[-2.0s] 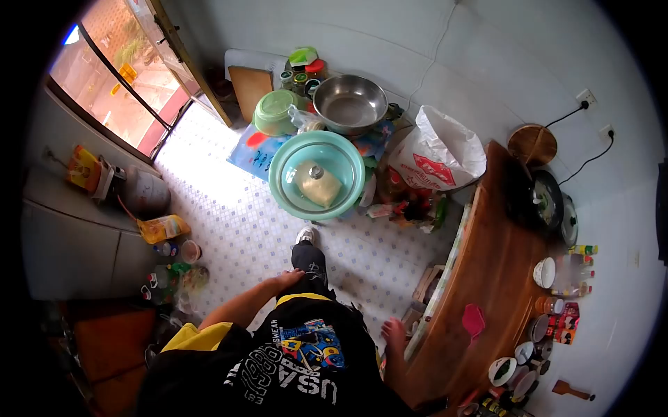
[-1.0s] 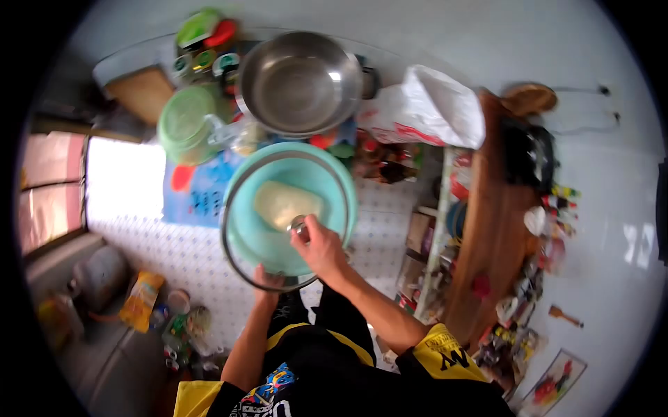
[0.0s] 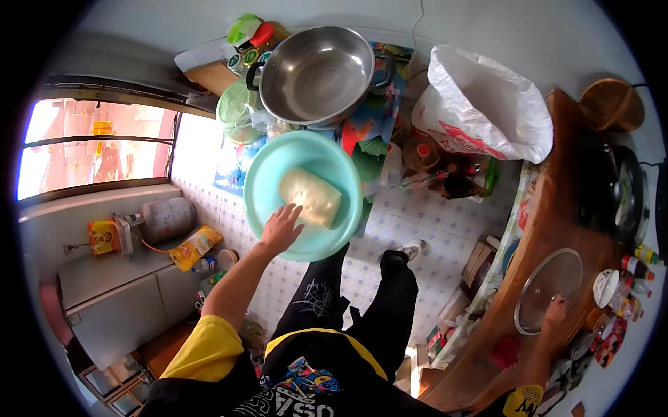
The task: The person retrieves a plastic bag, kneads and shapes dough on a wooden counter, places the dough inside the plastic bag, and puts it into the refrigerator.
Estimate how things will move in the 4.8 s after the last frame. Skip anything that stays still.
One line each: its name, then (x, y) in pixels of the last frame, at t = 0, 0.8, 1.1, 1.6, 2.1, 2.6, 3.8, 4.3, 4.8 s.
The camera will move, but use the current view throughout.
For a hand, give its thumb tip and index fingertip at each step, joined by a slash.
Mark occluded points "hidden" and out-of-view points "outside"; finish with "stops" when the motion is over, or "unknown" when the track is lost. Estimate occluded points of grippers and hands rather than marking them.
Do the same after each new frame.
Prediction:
lump of dough: (310, 197) (302, 192) (308, 195) (299, 196) (291, 207) (289, 211) hidden hidden hidden
cardboard box of plastic bags: (478, 266) (478, 266) (478, 266) (478, 266) hidden hidden (454, 307) (441, 316) (441, 316)
plastic bag with red print: hidden hidden hidden hidden hidden hidden hidden (440, 315) (412, 323)
left hand: (301, 224)/(300, 206) (318, 193)/(320, 185) (309, 171)/(312, 167) (291, 182)/(295, 179) (270, 204)/(285, 186) (269, 203)/(275, 190) (371, 308)/(371, 308) (401, 326)/(400, 327) (400, 327)/(406, 318)
right hand: (562, 292)/(566, 296) (351, 203)/(359, 203) (340, 192)/(349, 182) (298, 200)/(309, 191) (295, 226)/(301, 210) (302, 226)/(303, 206) (449, 320)/(457, 323) (423, 330)/(426, 330) (412, 337)/(413, 335)

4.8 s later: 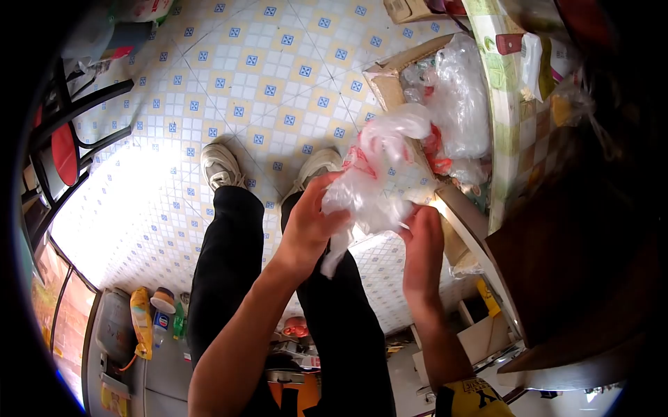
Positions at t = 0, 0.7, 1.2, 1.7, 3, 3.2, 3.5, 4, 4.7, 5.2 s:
cardboard box of plastic bags: (433, 109) (433, 109) (433, 109) (428, 96) hidden hidden (450, 84) stops
plastic bag with red print: (371, 177) (324, 174) (343, 193) (297, 153) hidden hidden hidden hidden hidden hidden
left hand: (348, 215)/(346, 177) (291, 200)/(312, 197) (296, 210)/(310, 203) (252, 181)/(257, 155) unknown
right hand: (406, 214)/(404, 204) (424, 144)/(409, 163) (385, 190)/(373, 194) (414, 138)/(412, 131) unknown

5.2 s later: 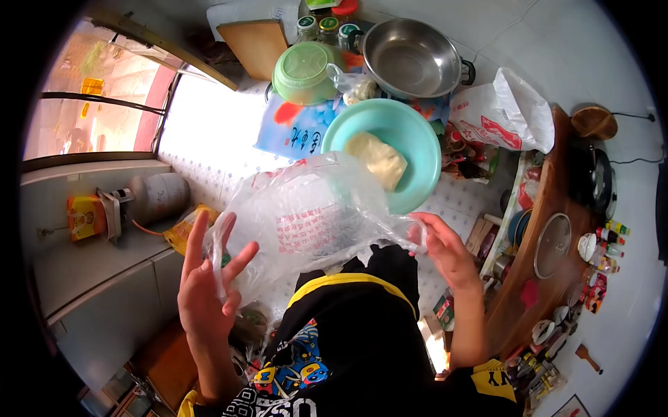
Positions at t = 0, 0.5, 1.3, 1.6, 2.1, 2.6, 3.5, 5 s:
cardboard box of plastic bags: (463, 279) (463, 279) (463, 279) (463, 279) (463, 279) (465, 279) (444, 277) (442, 280)
plastic bag with red print: (308, 217) (273, 167) (306, 159) (315, 230) (434, 308) (421, 285) (440, 284) hidden
large clear plastic bag: (465, 281) (465, 281) (465, 281) (465, 281) (465, 281) (465, 281) (465, 281) (447, 272)
left hand: (201, 263)/(203, 211) (207, 208)/(200, 188) (234, 186)/(228, 164) (248, 237)/(250, 206) (432, 323)/(439, 308) (422, 286)/(421, 281) (449, 281)/(454, 275) (431, 268)/(433, 268)
right hand: (429, 235)/(410, 219) (374, 155)/(386, 138) (351, 170)/(357, 132) (394, 226)/(386, 220) (432, 311)/(444, 301) (463, 287)/(470, 288) (436, 285)/(438, 283) (460, 293)/(462, 293)

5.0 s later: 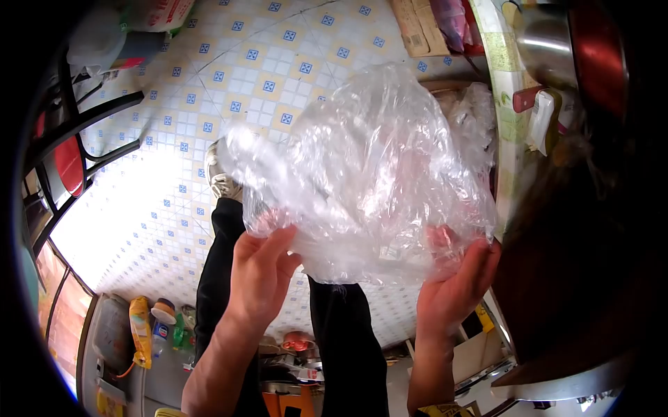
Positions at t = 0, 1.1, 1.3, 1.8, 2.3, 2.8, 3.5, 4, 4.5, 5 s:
plastic bag with red print: hidden hidden hidden hidden hidden hidden (407, 161) (400, 159) (409, 164) (415, 184)
large clear plastic bag: (371, 182) (407, 124) (407, 118) (404, 116) (411, 121) (419, 150) hidden hidden hidden hidden
left hand: (282, 229)/(298, 214) (382, 150)/(382, 139) (371, 143)/(373, 135) (391, 143)/(379, 142) (392, 151)/(378, 150) (396, 188)/(390, 162) (398, 206)/(409, 176) (399, 195)/(418, 166) (396, 188)/(400, 180) (395, 208)/(399, 203)
right hand: (471, 241)/(481, 222) (370, 211)/(373, 194) (443, 202)/(457, 191) (419, 225)/(435, 212) (445, 196)/(443, 197) (442, 169)/(445, 176) (387, 196)/(397, 183) (404, 199)/(408, 188) (484, 190)/(493, 175) (449, 261)/(475, 230)

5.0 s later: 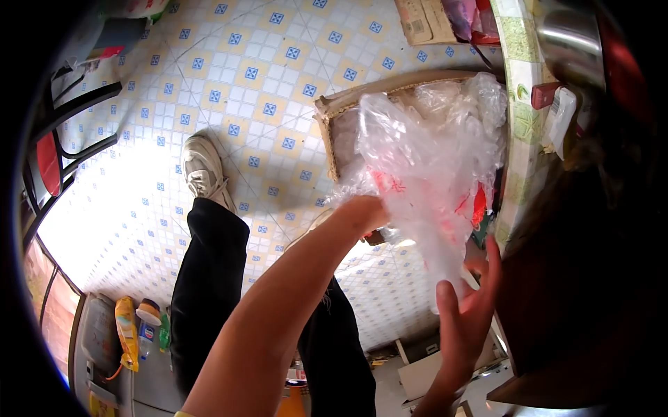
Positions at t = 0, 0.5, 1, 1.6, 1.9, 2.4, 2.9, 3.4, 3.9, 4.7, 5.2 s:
plastic bag with red print: (417, 188) (561, 198) (443, 160) (472, 208) (481, 209) hidden hidden hidden hidden hidden hidden
plastic bag with green and orange print: hidden (392, 126) (392, 126) (392, 126) (392, 126) (392, 126) (429, 135) (446, 185) (411, 199) (421, 183) (427, 174)
small clear plastic bag: hidden hidden hidden hidden hidden hidden hidden (373, 140) (373, 140) (389, 138) (490, 137)
left hand: (390, 211)/(393, 205) (396, 205)/(415, 169) (384, 222)/(392, 208) (346, 138)/(346, 108) (426, 227)/(438, 187) (403, 216)/(403, 200) (411, 213)/(418, 194) (416, 217)/(428, 194) (383, 241)/(394, 229) (393, 209)/(405, 185) (391, 209)/(406, 185)
right hand: (455, 283)/(487, 246) (546, 291)/(544, 272) (415, 201)/(417, 185) (444, 197)/(423, 187) (403, 196)/(398, 186) (411, 197)/(420, 184) (481, 155)/(477, 155) (506, 213)/(494, 212) (398, 202)/(413, 190) (409, 127)/(414, 122) (513, 188)/(520, 189)

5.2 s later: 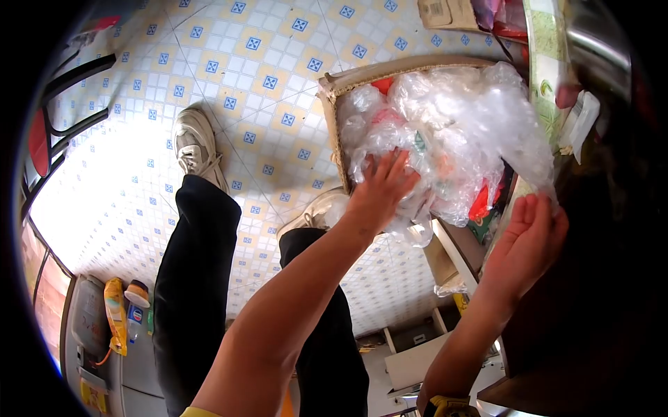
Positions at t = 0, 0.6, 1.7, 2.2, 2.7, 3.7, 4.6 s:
small clear plastic bag: (511, 130) (443, 81) hidden hidden hidden hidden hidden
crumpled translucent plastic bag: (360, 109) (360, 118) (379, 133) (382, 139) (447, 377) hidden (460, 338)
left hand: (396, 196)/(413, 172) (399, 199)/(408, 170) (405, 200)/(408, 178) (375, 229)/(398, 212) (363, 368)/(389, 316) unknown
right hand: (534, 187)/(539, 189) (379, 109)/(382, 97) (410, 155)/(410, 141) (415, 151)/(419, 140) outside unknown

